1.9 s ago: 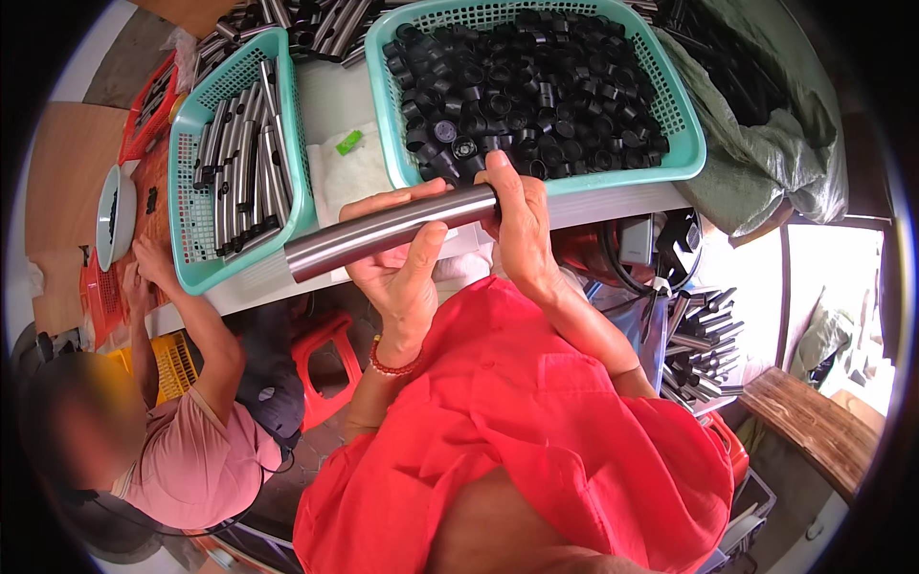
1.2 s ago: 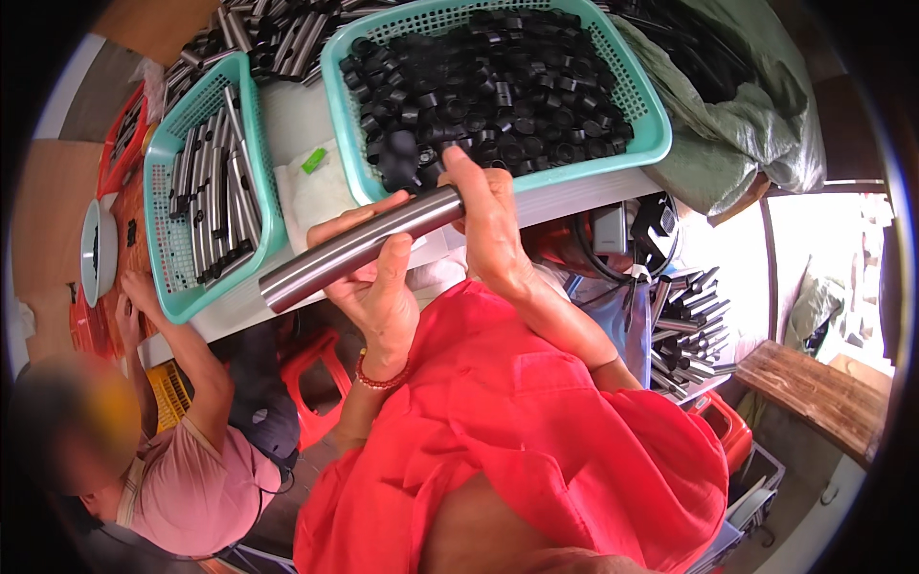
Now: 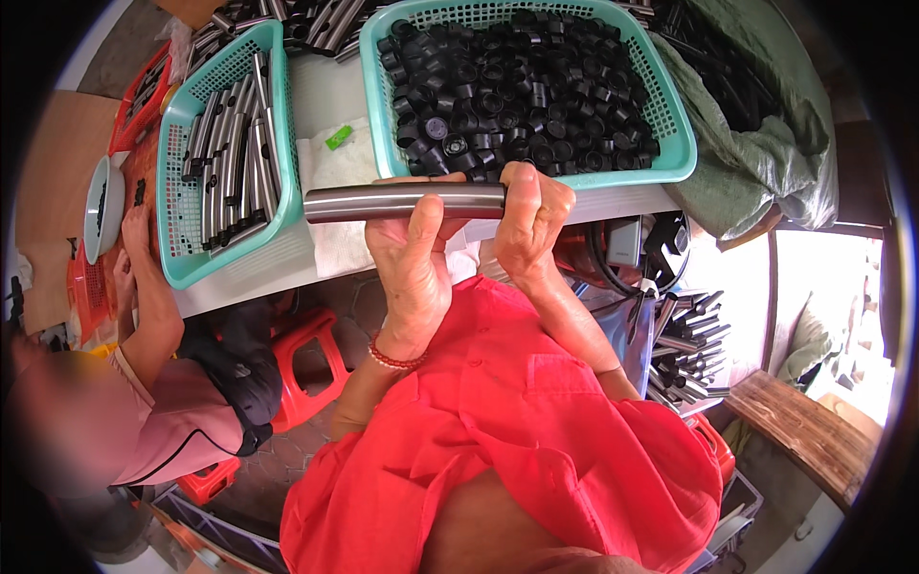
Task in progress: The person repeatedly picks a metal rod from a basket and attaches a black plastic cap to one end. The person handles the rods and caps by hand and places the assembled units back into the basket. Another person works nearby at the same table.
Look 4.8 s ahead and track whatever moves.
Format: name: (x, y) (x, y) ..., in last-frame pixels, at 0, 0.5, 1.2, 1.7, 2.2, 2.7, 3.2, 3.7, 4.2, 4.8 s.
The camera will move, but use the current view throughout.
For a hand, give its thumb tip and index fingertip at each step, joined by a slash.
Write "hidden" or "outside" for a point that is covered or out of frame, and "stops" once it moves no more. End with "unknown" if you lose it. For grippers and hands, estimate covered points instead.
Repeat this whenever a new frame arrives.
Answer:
steel tube with black end: (405, 201) (413, 211) (329, 197) (369, 177) (370, 184) (381, 180) (378, 175) (376, 179) hidden hidden
black plastic cap: hidden hidden hidden hidden (334, 170) (341, 175) (380, 151) (336, 170) hidden hidden
left hand: (424, 199)/(429, 176) (455, 227)/(434, 186) (360, 195)/(339, 184) (391, 173)/(376, 175) (394, 170)/(377, 155) (409, 171)/(390, 145) (396, 172)/(385, 152) (395, 168)/(388, 158) (395, 196)/(383, 169) (391, 222)/(378, 194)
right hand: (513, 163)/(509, 200) (658, 171)/(550, 75) (522, 95)/(514, 71) (485, 95)/(452, 71) (360, 175)/(325, 155) (356, 188)/(349, 166) (337, 179)/(316, 151) (358, 164)/(333, 164) (306, 264)/(335, 217) (297, 260)/(345, 215)

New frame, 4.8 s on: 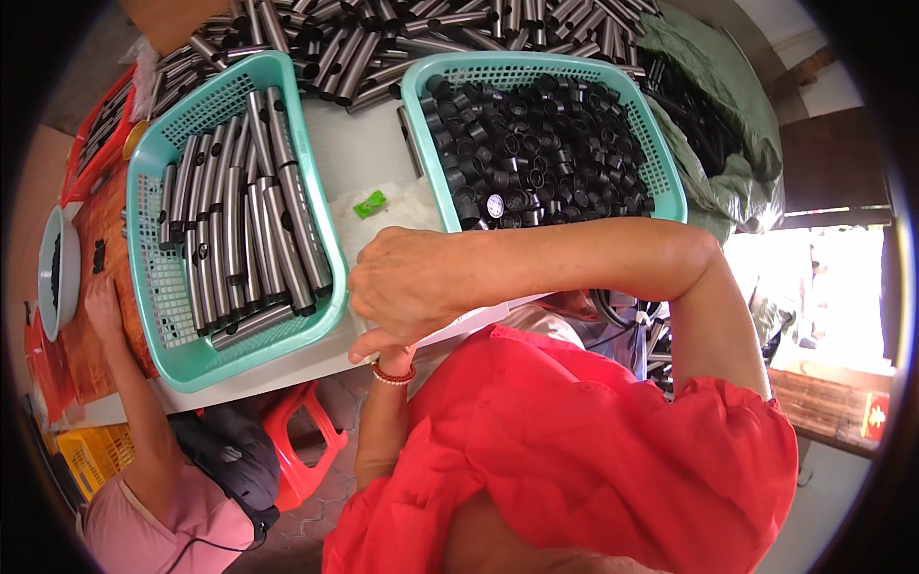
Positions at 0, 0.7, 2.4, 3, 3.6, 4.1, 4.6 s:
left hand: (436, 296)/(420, 268) (466, 253)/(442, 227) (584, 553)/(595, 496) (553, 559)/(546, 543) (383, 420)/(383, 413) (355, 520)/(337, 464) unknown
right hand: (368, 356)/(410, 300) (354, 281)/(397, 262) (616, 313)/(601, 307) (604, 298)/(595, 291) (614, 288)/(608, 281) (596, 326)/(593, 320) (622, 313)/(616, 306)

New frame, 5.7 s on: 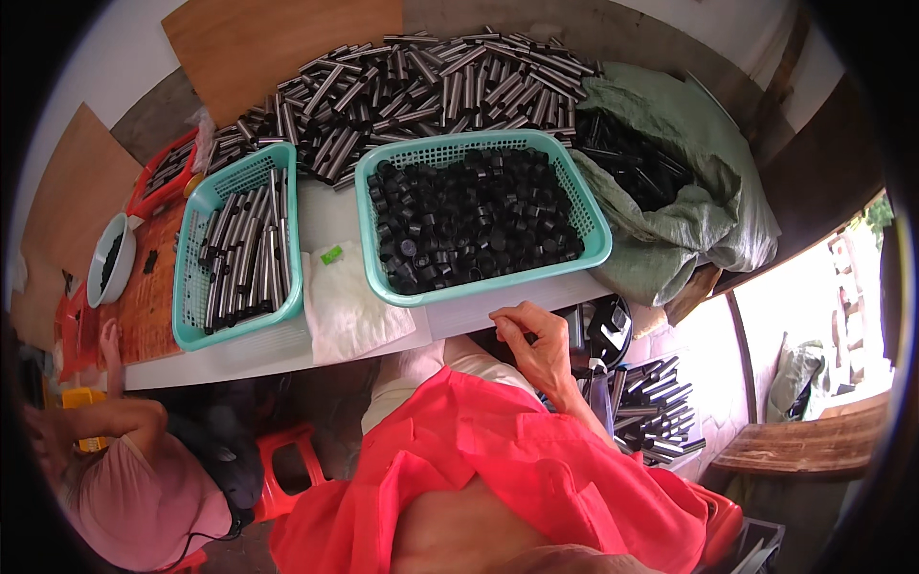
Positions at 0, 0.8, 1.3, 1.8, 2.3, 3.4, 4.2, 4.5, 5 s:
long black plastic insert: hidden hidden (666, 166) (552, 179) (448, 260) (498, 285) (457, 304) (431, 333) (413, 336)
steel tube with side hole: hidden hidden hidden hidden hidden hidden (315, 228) (331, 280) (338, 277)
left hand: (164, 463)/(170, 429) (336, 409)/(337, 415) unknown
right hand: (501, 322)/(497, 316) (660, 193)/(666, 183) (668, 188)/(676, 188) (565, 207)/(558, 211) (466, 273)/(447, 286) (493, 262)/(474, 275) (461, 292)/(433, 301) (433, 316)/(425, 350) (421, 343)/(422, 355)

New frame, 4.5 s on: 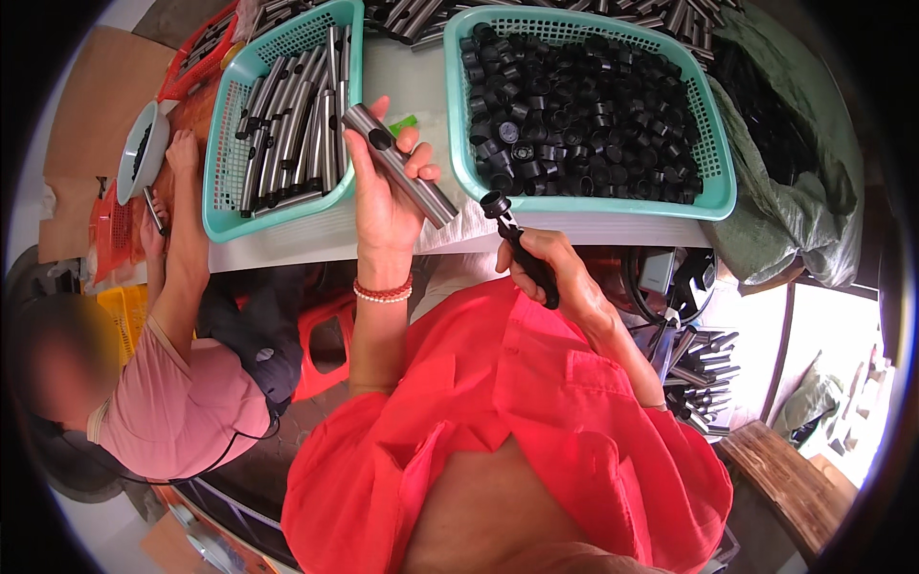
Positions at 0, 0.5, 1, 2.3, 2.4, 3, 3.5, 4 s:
long black plastic insert: (523, 251) (497, 247) (499, 265) (505, 267) (505, 267) (513, 263) (521, 256) (529, 240)
steel tube with side hole: (401, 165) (410, 162) (431, 173) (442, 185) (440, 184) (442, 199) (429, 173) (422, 165)
left hand: (342, 134)/(386, 101) (352, 127)/(408, 114) (388, 132)/(442, 133) (395, 160)/(460, 175) (394, 161)/(457, 177) (394, 177)/(453, 193) (379, 151)/(437, 158) (360, 148)/(429, 151)
right hand: (531, 232)/(510, 270) (506, 259)/(504, 272) (499, 254)/(492, 275) (504, 275)/(502, 275) (504, 273)/(502, 276) (500, 260)/(490, 252) (586, 288)/(584, 169) (583, 243)/(569, 176)

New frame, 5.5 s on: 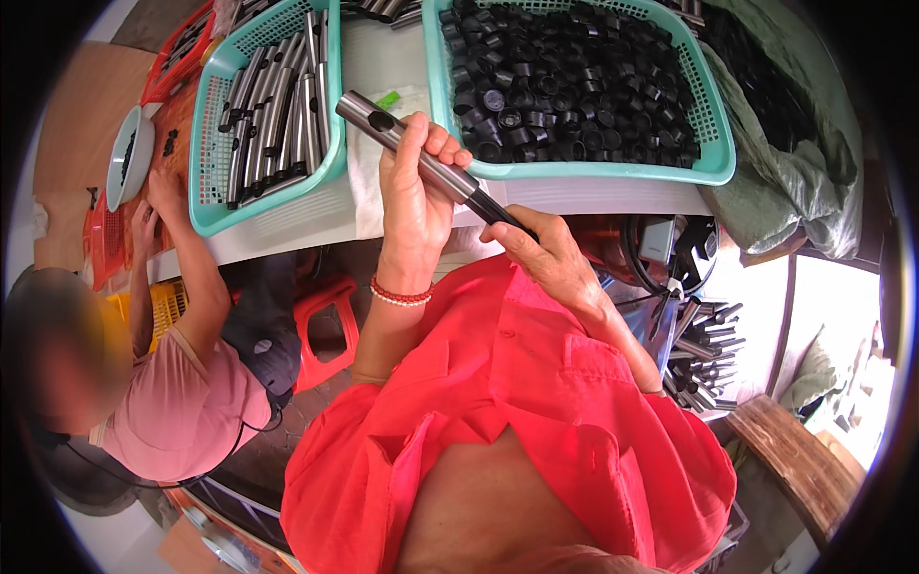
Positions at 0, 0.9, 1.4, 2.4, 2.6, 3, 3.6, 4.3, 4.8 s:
long black plastic insert: (500, 218) (487, 211) (487, 163) (545, 165) (550, 165) (540, 165) (562, 155) hidden hidden
steel tube with side hole: (408, 146) (392, 152) (355, 131) (460, 118) (451, 126) (445, 131) (463, 135) (474, 167) (465, 138)
left hand: (414, 115)/(420, 130) (368, 115)/(390, 142) (330, 98)/(360, 122) (450, 115)/(469, 96) (466, 121)/(461, 109) (470, 122)/(458, 124) (507, 143)/(503, 114) (535, 172)/(515, 126) (503, 143)/(496, 118)
right hand: (496, 227)/(495, 240) (513, 217)/(515, 198) (719, 263)/(700, 93) (547, 190)/(564, 146) (543, 183)/(552, 151) (542, 177)/(539, 156) (611, 136)/(553, 159) (578, 103)/(536, 113) (572, 121)/(548, 109)

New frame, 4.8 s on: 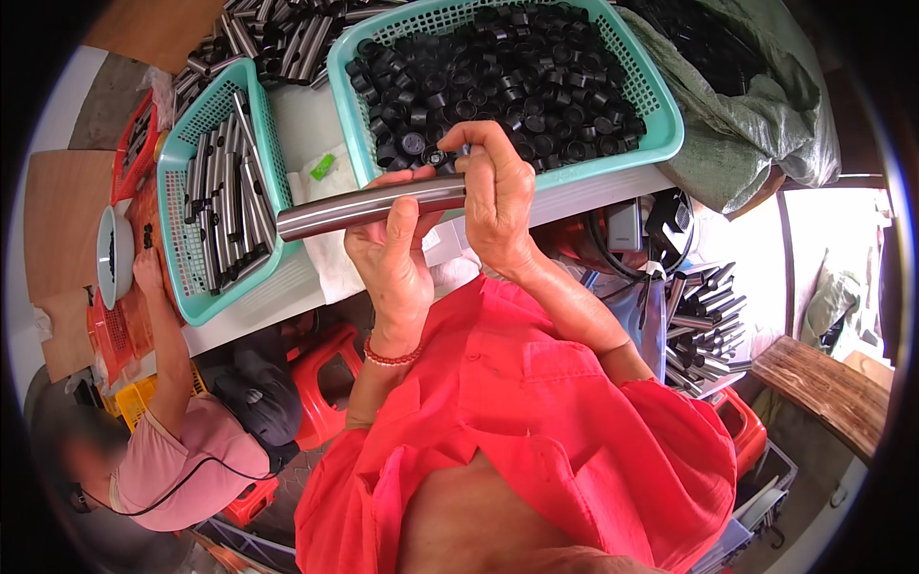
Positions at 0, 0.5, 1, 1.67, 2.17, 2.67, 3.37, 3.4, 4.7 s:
long black plastic insert: hidden (459, 196) (524, 231) (398, 228) hidden hidden hidden hidden hidden
steel tube with side hole: (376, 204) (358, 207) (413, 207) (309, 218) (313, 228) (334, 209) (354, 209) (353, 208) (370, 204)
black plastic cap: hidden hidden hidden hidden hidden hidden (578, 87) (572, 80) (326, 205)
left hand: (410, 200)/(403, 172) (380, 205)/(389, 177) (426, 215)/(438, 186) (345, 224)/(333, 185) (332, 218)/(320, 206) (377, 206)/(360, 214) (385, 211)/(371, 217) (384, 211)/(371, 217) (394, 206)/(391, 199)
right hand: (477, 151)/(451, 147) (607, 96)/(516, 80) (634, 98)/(538, 43) (646, 98)/(629, 96) (582, 116)/(577, 101) (585, 120)/(573, 103) (582, 101)/(577, 80) (577, 99)/(567, 77) (340, 215)/(318, 183)

